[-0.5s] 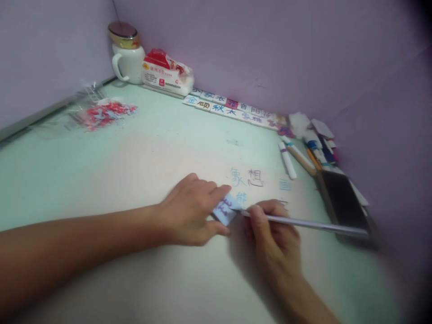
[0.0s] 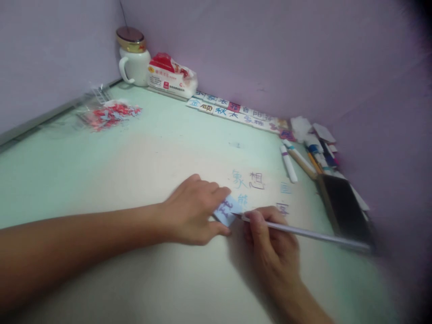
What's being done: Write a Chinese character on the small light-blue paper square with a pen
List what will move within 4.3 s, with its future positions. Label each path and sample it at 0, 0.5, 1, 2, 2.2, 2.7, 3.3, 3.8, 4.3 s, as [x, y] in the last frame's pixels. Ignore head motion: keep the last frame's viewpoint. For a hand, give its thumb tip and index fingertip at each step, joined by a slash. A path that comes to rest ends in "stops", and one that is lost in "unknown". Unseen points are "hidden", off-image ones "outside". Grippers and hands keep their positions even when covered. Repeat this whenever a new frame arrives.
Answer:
long silver pen-like tool: [301, 231] [297, 230] [295, 235] [293, 240] [293, 242] [295, 250] [298, 260] [332, 249] [293, 224]
left hand: [229, 231]/[227, 201] [228, 229]/[227, 201] [228, 227]/[226, 200] [226, 224]/[222, 201] [226, 223]/[223, 201] [228, 224]/[222, 201] [230, 225]/[223, 200] [216, 223]/[231, 199] [224, 225]/[229, 204]
right hand: [254, 211]/[246, 225] [249, 212]/[245, 226] [246, 212]/[243, 228] [246, 215]/[241, 229] [246, 215]/[241, 231] [244, 217]/[240, 234] [244, 222]/[241, 239] [272, 212]/[264, 227] [255, 212]/[247, 221]

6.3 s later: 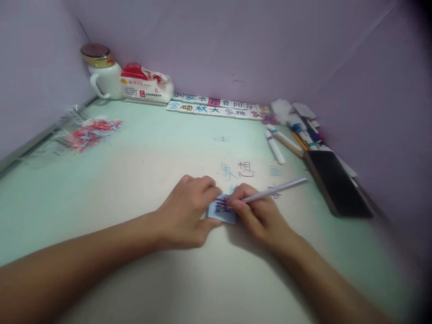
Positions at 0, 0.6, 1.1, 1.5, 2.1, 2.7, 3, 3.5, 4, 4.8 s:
long silver pen-like tool: [266, 193] [265, 191] [265, 188] [270, 194] [277, 214] [280, 232] [278, 234] [370, 236] [335, 205] [345, 189]
right hand: [233, 200]/[233, 212] [234, 199]/[235, 211] [234, 197]/[236, 208] [234, 197]/[238, 212] [236, 205]/[242, 223] [235, 210]/[240, 229] [234, 212]/[241, 231] [320, 184]/[296, 181] [337, 168]/[318, 162] [362, 166]/[355, 156]

